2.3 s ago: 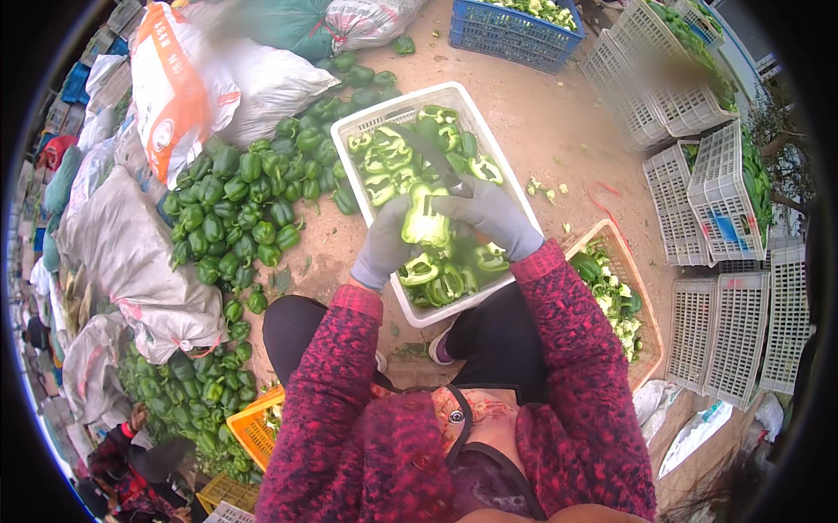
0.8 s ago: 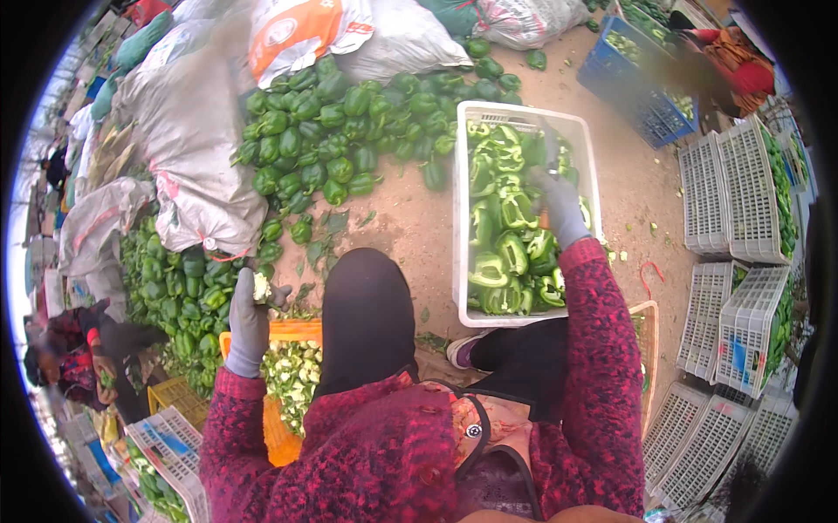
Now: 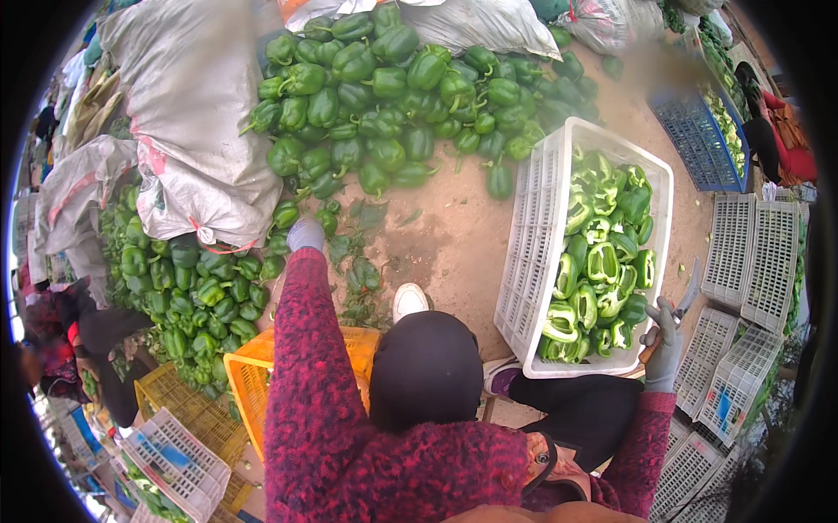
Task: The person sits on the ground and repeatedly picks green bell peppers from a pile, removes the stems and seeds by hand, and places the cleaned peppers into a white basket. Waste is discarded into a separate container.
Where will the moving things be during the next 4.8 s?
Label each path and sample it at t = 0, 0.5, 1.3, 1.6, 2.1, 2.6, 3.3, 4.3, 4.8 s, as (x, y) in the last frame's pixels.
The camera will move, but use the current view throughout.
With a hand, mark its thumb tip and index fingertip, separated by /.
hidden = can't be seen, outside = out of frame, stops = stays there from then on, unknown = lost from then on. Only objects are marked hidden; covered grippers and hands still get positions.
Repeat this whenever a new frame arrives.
knife with wooden handle: (676, 311) (599, 325) (619, 333) (610, 332) (602, 330) (602, 328) (676, 325) (650, 299) (663, 300)
green bell pepper: hidden (527, 258) (610, 321) (601, 311) (627, 328) (625, 321) (641, 327) (617, 311) (631, 320)
left hand: (319, 220)/(310, 222) (497, 256)/(528, 245) (590, 329)/(600, 323) (590, 324)/(590, 313) (628, 335)/(631, 306) (630, 325)/(628, 304) (633, 325)/(639, 313) (625, 287)/(612, 286) (641, 321)/(624, 310)
right hand: (668, 316)/(661, 304) (569, 363)/(576, 327) (603, 361)/(606, 343) (594, 356)/(595, 340) (597, 344)/(606, 333) (596, 339)/(601, 326) (671, 332)/(656, 313) (632, 315)/(630, 306) (649, 314)/(639, 304)

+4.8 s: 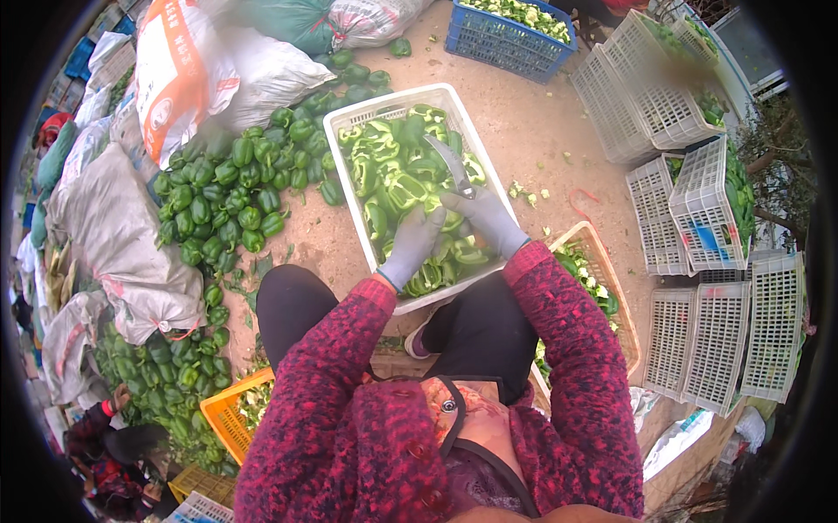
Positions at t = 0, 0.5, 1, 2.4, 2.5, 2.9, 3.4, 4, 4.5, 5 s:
knife with wooden handle: (458, 177) (477, 167) (478, 183) (466, 170) (435, 183) (463, 223) (475, 216) (401, 122) (442, 158) (447, 166)
left hand: (445, 206)/(441, 211) (456, 196)/(452, 203) (460, 209)/(450, 203) (229, 254)/(215, 229) (386, 195)/(379, 166) (441, 253)/(431, 220) (425, 243)/(423, 218) (395, 153)/(398, 135) (413, 197)/(403, 170) (417, 193)/(403, 173)
right hand: (444, 195)/(445, 196) (458, 191)/(454, 184) (468, 189)/(452, 189) (463, 187)/(473, 175) (438, 195)/(446, 184) (461, 232)/(466, 223) (471, 227)/(471, 219) (402, 134)/(407, 124) (441, 166)/(443, 163) (444, 172)/(445, 165)

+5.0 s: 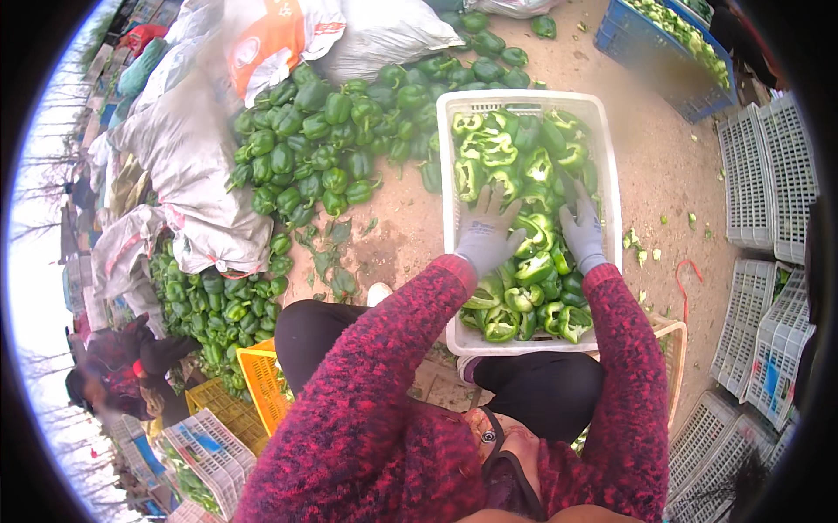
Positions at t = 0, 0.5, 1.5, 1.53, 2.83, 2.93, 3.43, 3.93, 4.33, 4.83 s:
knife with wooden handle: (571, 199) (637, 195) (478, 318) (477, 315) (491, 321) (492, 322) (521, 345) (611, 276) (623, 259) (579, 277)
green bell pepper: hidden (332, 179) (448, 321) (445, 324) (473, 311) (475, 310) (476, 278) (549, 286) (567, 263) (535, 303)
left hand: (527, 229)/(518, 196) (341, 177)/(318, 188) (421, 307)/(467, 298) (418, 304)/(466, 297) (445, 303)/(490, 279) (455, 306)/(495, 282) (465, 267)/(491, 251) (525, 286)/(537, 252) (568, 251)/(571, 240) (536, 241)/(567, 269)
right hand: (565, 206)/(569, 196) (649, 205)/(628, 201) (456, 347)/(478, 293) (457, 345)/(479, 294) (483, 338)/(504, 327) (486, 336)/(507, 326) (507, 365)/(534, 351) (594, 297)/(576, 269) (605, 268)/(611, 262) (547, 305)/(558, 253)

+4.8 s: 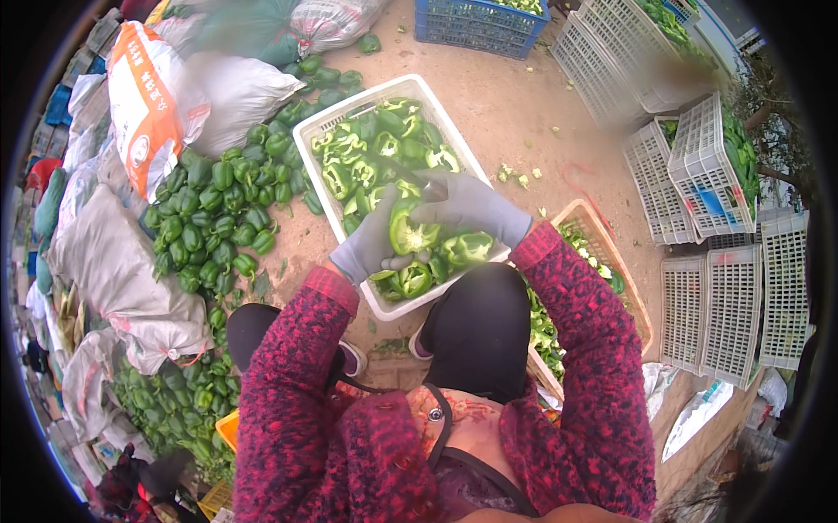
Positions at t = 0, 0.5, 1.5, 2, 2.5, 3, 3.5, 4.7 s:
knife with wooden handle: (431, 187) (421, 194) (475, 148) (478, 161) (466, 174) (372, 202) (348, 256) (392, 254)
green bell pepper: (412, 229) (396, 224) (455, 157) hidden hidden hidden hidden hidden
green bell pepper: hidden hidden hidden (236, 270) (243, 265) (224, 253) (296, 252) (352, 243)
left hand: (388, 182)/(430, 196) (403, 226)/(413, 244) (333, 170)/(339, 180) (276, 441)/(275, 446) (248, 262)/(250, 270) (250, 255)/(238, 248) (331, 263)/(288, 214) (379, 250)/(346, 208)
right hand: (412, 215)/(410, 182) (409, 214)/(420, 191) (463, 170)/(469, 155) (471, 181)/(475, 164) (449, 196)/(453, 190) (357, 231)/(368, 223) (343, 284)/(355, 263) (386, 270)/(395, 272)

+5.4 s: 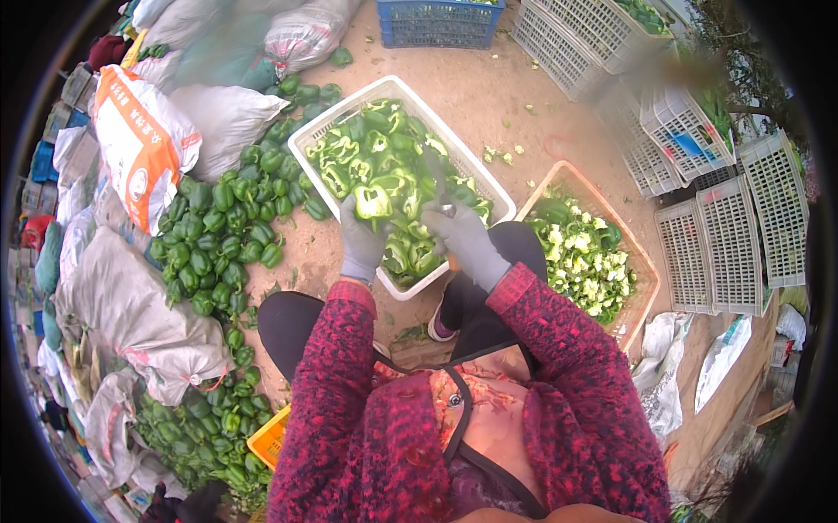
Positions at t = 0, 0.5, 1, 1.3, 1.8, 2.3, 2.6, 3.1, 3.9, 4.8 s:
knife with wooden handle: (441, 194) (414, 182) (417, 190) (420, 166) (442, 181) (383, 215) (417, 155) (437, 178) (376, 236) (391, 227)
green bell pepper: (372, 205) (385, 201) (388, 206) (383, 195) (406, 191) hidden hidden hidden hidden hidden
pale pepper core: hidden hidden hidden hidden (358, 200) (275, 443) hidden hidden hidden hidden
green bell pepper: (205, 305) (205, 305) (205, 305) (205, 305) (205, 305) (205, 305) (205, 305) (209, 303) (329, 233) (354, 216)
left hand: (365, 196)/(381, 190) (391, 209)/(388, 209) (400, 202)/(408, 203) (395, 204)/(390, 206) (344, 193)/(356, 188) (276, 429)/(268, 433) (290, 414)/(292, 424) (198, 307)/(205, 302) (354, 257)/(311, 206) (368, 217)/(333, 189)
right hand: (421, 213)/(422, 212) (400, 204)/(413, 184) (399, 211)/(408, 197) (397, 189)/(402, 195) (419, 168)/(412, 178) (387, 221)/(388, 200) (406, 179)/(409, 167) (423, 201)/(430, 190) (372, 264)/(380, 248) (394, 242)/(401, 234)

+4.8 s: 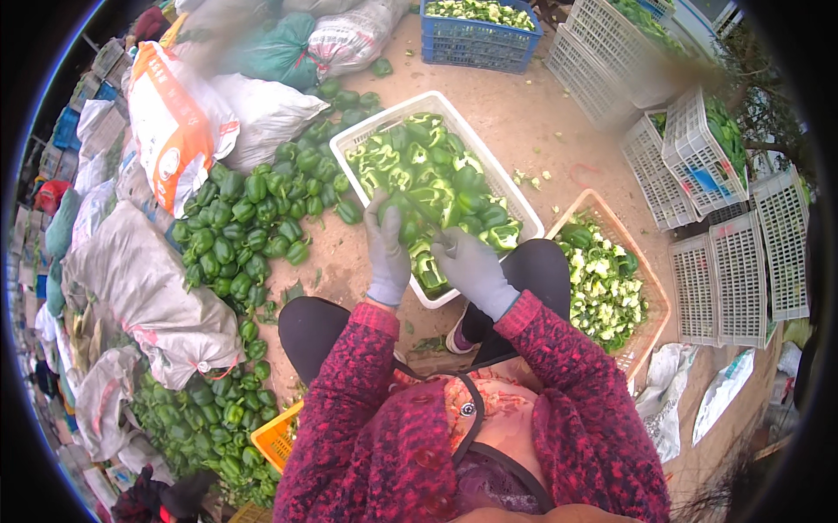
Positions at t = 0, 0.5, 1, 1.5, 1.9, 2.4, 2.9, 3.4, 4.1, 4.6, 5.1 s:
knife with wooden handle: (432, 235) (432, 235) (433, 233) (436, 190) (458, 165) (457, 168) (445, 177) (455, 174) (443, 167) (437, 162) (441, 198)
green bell pepper: (401, 220) (421, 223) (420, 220) (419, 218) (417, 198) (426, 200) (428, 200) (438, 205) hidden hidden hidden
pale pepper core: hidden hidden hidden hidden hidden hidden hidden (445, 225) (294, 433) hidden hidden
left hand: (414, 222)/(383, 192) (410, 211)/(411, 194) (394, 205)/(415, 196) (414, 214)/(417, 195) (371, 198)/(400, 184) (397, 182)/(422, 185) (412, 201)/(426, 209) (428, 221)/(424, 225) (295, 429)/(318, 444) (246, 310)/(240, 320) (243, 275)/(230, 286)
right hand: (435, 249)/(441, 243) (434, 250)/(440, 241) (435, 261)/(442, 260) (429, 218)/(430, 214) (447, 183)/(439, 190) (453, 189)/(452, 176) (435, 196)/(451, 180) (443, 203)/(444, 201) (387, 195)/(403, 186) (429, 187)/(433, 174) (424, 221)/(433, 215)

